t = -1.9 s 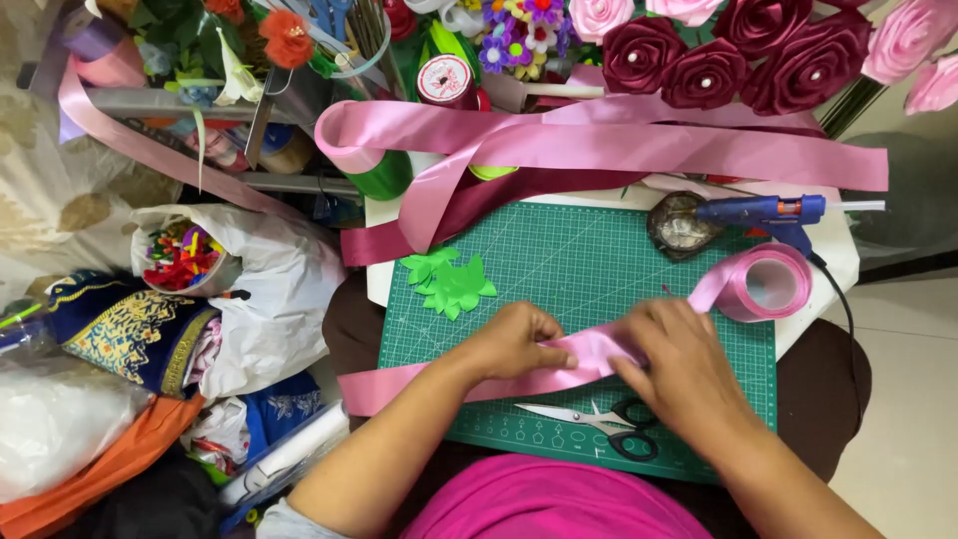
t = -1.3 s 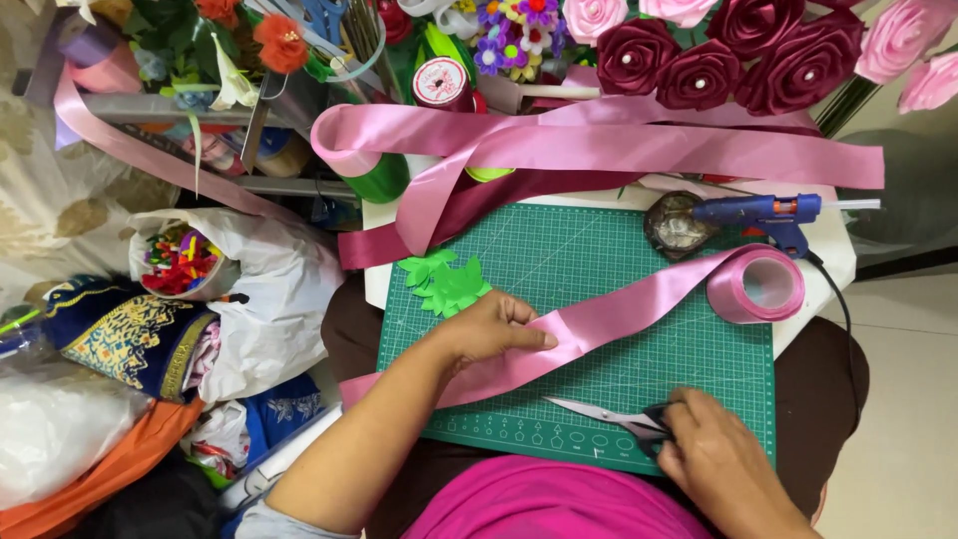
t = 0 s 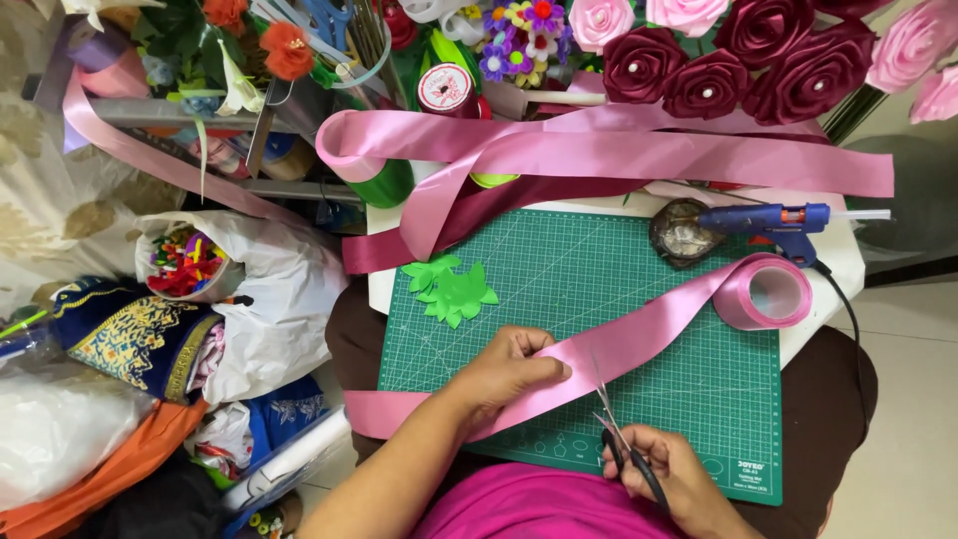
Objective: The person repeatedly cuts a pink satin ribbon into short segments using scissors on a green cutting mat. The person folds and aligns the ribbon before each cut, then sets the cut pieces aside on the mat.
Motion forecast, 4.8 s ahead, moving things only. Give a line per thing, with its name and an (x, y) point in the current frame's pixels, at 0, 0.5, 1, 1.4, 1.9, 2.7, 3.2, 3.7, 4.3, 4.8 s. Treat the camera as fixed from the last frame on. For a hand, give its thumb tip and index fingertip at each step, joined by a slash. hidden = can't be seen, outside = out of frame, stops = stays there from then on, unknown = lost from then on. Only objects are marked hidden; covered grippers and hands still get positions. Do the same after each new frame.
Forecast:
pink ribbon template strip: (371, 413) (371, 415) (371, 416) (368, 419) (368, 423) (380, 433) (525, 383) (649, 136) (758, 110) (707, 429)
cut pink satin ribbon strip: hidden hidden hidden hidden (369, 425) (382, 429) (522, 383) (641, 147) (619, 111) (588, 128)
left hand: (571, 371)/(544, 374) (568, 369)/(546, 373) (569, 368)/(546, 369) (572, 377)/(550, 378) (547, 370)/(528, 374) (602, 423)/(619, 328) (498, 422)/(511, 395) (406, 121)/(406, 106) (461, 108)/(448, 102) (467, 408)/(450, 403)
right hand: (618, 472)/(608, 461) (616, 474)/(614, 469) (612, 476)/(622, 474) (611, 466)/(615, 465) (594, 460)/(619, 460) (637, 428)/(621, 409) (739, 340)/(741, 335) (949, 115)/outside outside unknown

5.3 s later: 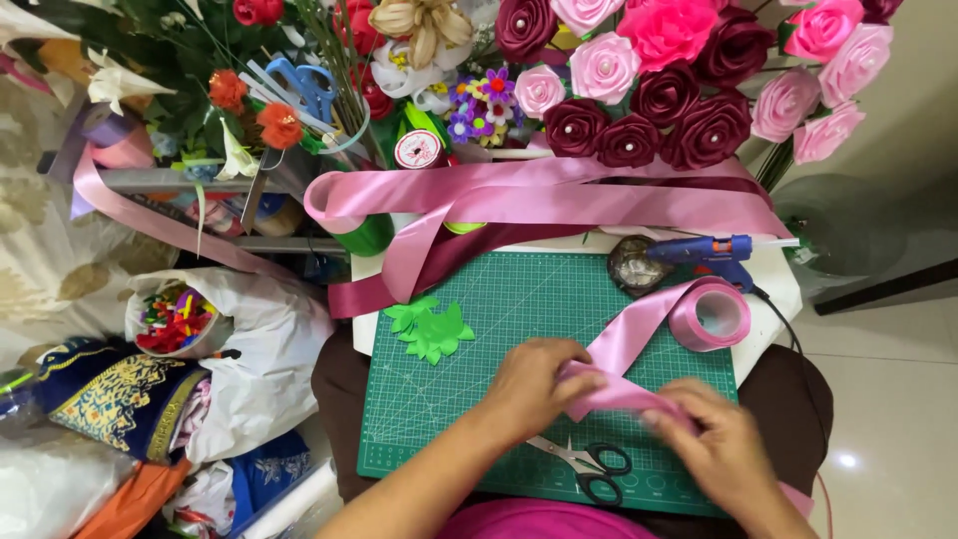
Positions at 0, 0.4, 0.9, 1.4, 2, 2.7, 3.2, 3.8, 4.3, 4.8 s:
roll of pink satin ribbon: (711, 316) (711, 318) (691, 355) (724, 312) stops
pink ribbon template strip: (659, 404) (678, 373) (688, 400) (707, 369) (554, 477) (540, 389) (563, 387) (571, 397) (566, 402) (465, 374)
left hand: (594, 390)/(594, 377) (574, 378)/(566, 374) (327, 346)/(327, 343) (141, 463)/(172, 436) (513, 450)/(509, 453) (521, 354)/(526, 350) (500, 357)/(533, 359) (532, 363)/(546, 391) (519, 361)/(544, 378) (377, 294)/(407, 283)
right hand: (647, 420)/(641, 414) (679, 381)/(677, 371) (730, 409)/(721, 412) (745, 381)/(752, 388) (559, 522)/(544, 537) (585, 446)/(568, 437) (569, 402)/(568, 384) (575, 401)/(572, 393) (571, 395)/(569, 387) (532, 452)/(532, 456)

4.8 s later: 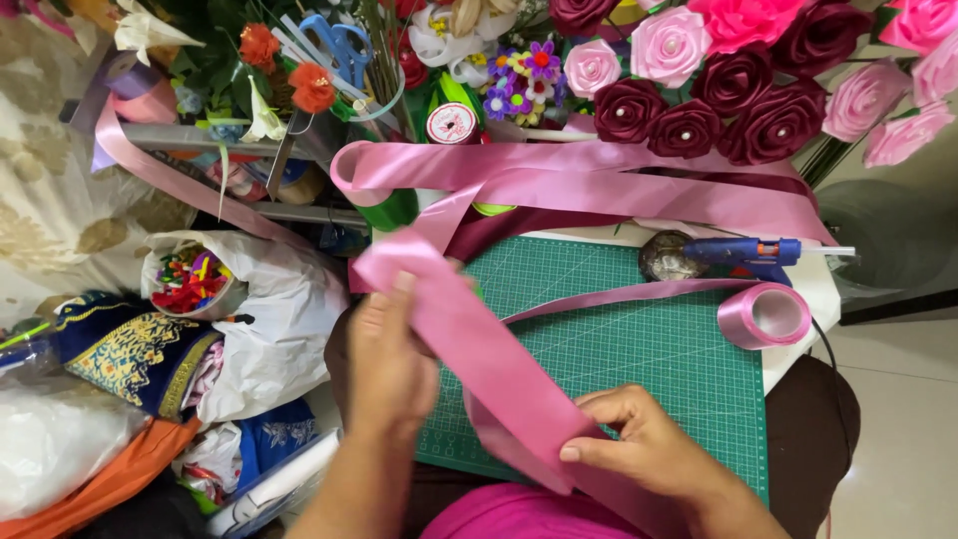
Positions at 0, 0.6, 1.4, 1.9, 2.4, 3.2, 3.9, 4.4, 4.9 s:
pink ribbon template strip: (494, 367) (341, 388) (349, 377) (353, 384) (360, 387) (406, 369) (362, 381) (377, 383) (374, 382)
left hand: (407, 278)/(438, 268) (61, 348)/(79, 321) (42, 387)/(54, 366) (59, 397)/(69, 377) (67, 400)/(77, 382) (111, 363)/(91, 360) (476, 369)/(456, 301) (594, 361)/(595, 357) (576, 343)/(565, 345)
right hand: (559, 453)/(557, 456) (610, 433)/(611, 422) (620, 369)/(617, 361) (629, 371)/(630, 370) (628, 372)/(632, 377) (661, 371)/(664, 372) (612, 376)/(606, 372) (613, 359)/(614, 348) (599, 458)/(607, 442)

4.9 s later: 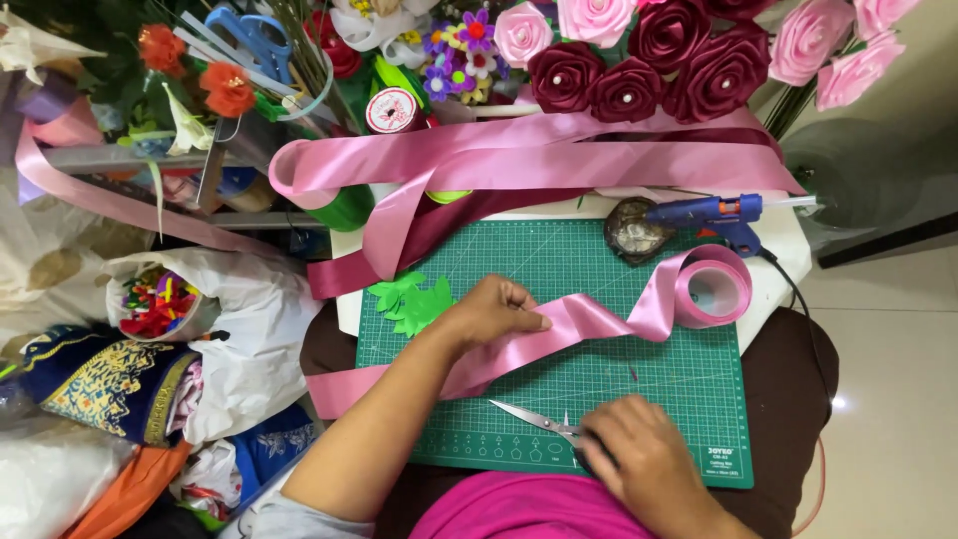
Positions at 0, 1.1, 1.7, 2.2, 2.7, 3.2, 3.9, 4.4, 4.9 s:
black-handled scissors: (572, 434) (613, 448) (577, 430) (573, 427) (576, 435) (566, 428) (588, 422) (564, 450) (564, 450)
pink ribbon template strip: (344, 391) (335, 416) (336, 426) (335, 426) (334, 426) (331, 429) (322, 425) (343, 455) (479, 409)
cut pink satin ribbon strip: hidden hidden hidden hidden hidden hidden (326, 428) (351, 456) (483, 412)
left hand: (549, 324)/(537, 328) (510, 355)/(483, 365) (513, 367)/(493, 374) (513, 367)/(492, 371) (508, 364)/(488, 370) (515, 374)/(491, 379) (468, 352)/(460, 360) (572, 426)/(566, 425) (461, 440)/(440, 420)
right hand: (580, 439)/(587, 421) (630, 496)/(622, 483) (593, 473)/(579, 463) (583, 468)/(582, 466) (582, 466)/(594, 467) (577, 458)/(583, 459) (627, 447)/(631, 418) (605, 447)/(598, 377) (710, 331)/(708, 319)

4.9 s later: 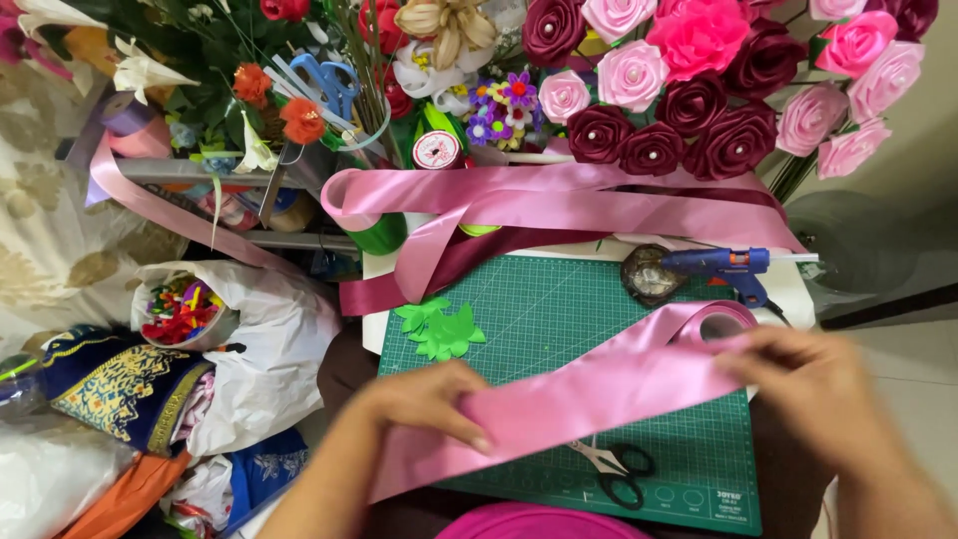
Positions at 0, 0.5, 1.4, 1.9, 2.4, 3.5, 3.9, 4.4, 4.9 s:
roll of pink satin ribbon: (720, 328) (720, 328) (720, 328) (720, 328) (720, 328) (706, 364) (720, 370) (734, 339) (734, 339)
pink ribbon template strip: (501, 422) (608, 210) (744, 162) (692, 292) (618, 479) (624, 472) (508, 476) (505, 466) (571, 467)
cut pink satin ribbon strip: (501, 430) (608, 217) (574, 162) (548, 179) stops
left hand: (485, 449)/(464, 430) (392, 214)/(379, 212) (444, 153)/(489, 129) (461, 167)/(460, 158) (388, 429)/(368, 425) (528, 367)/(509, 368) (288, 414)/(287, 421) (357, 501)/(357, 505) (544, 477)/(527, 467)
right hand: (722, 365)/(720, 354) (870, 198)/(887, 199) outside unknown

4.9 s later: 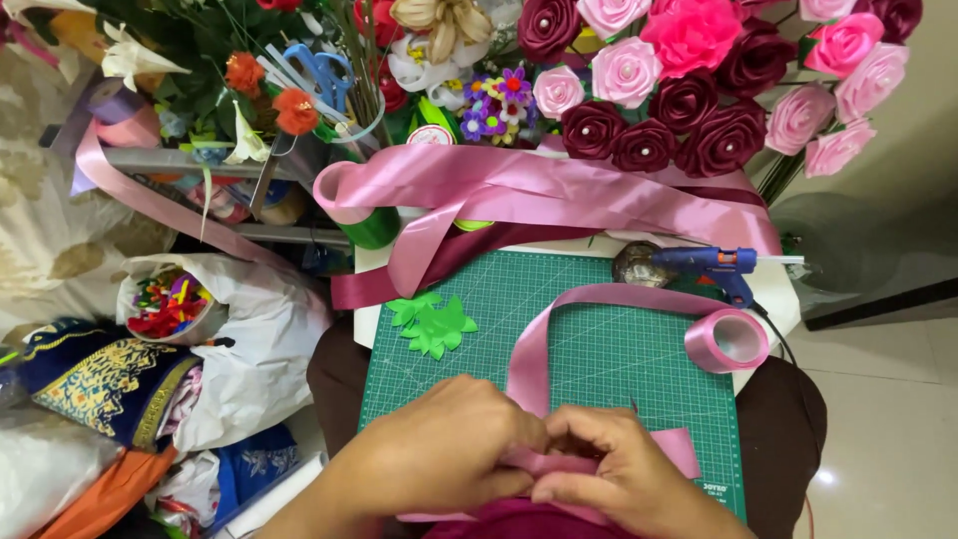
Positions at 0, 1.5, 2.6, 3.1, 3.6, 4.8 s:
pink ribbon template strip: (561, 472) (564, 430) (446, 364) (311, 327) (267, 325) (337, 413)
left hand: (535, 482)/(517, 472) (559, 336)/(549, 315) (328, 234)/(311, 222) outside outside (33, 460)/(36, 466)
right hand: (532, 490)/(541, 460) (571, 371)/(591, 359) (491, 414)/(503, 335) (510, 379)/(491, 342) (532, 311)/(528, 309) (619, 360)/(617, 364)

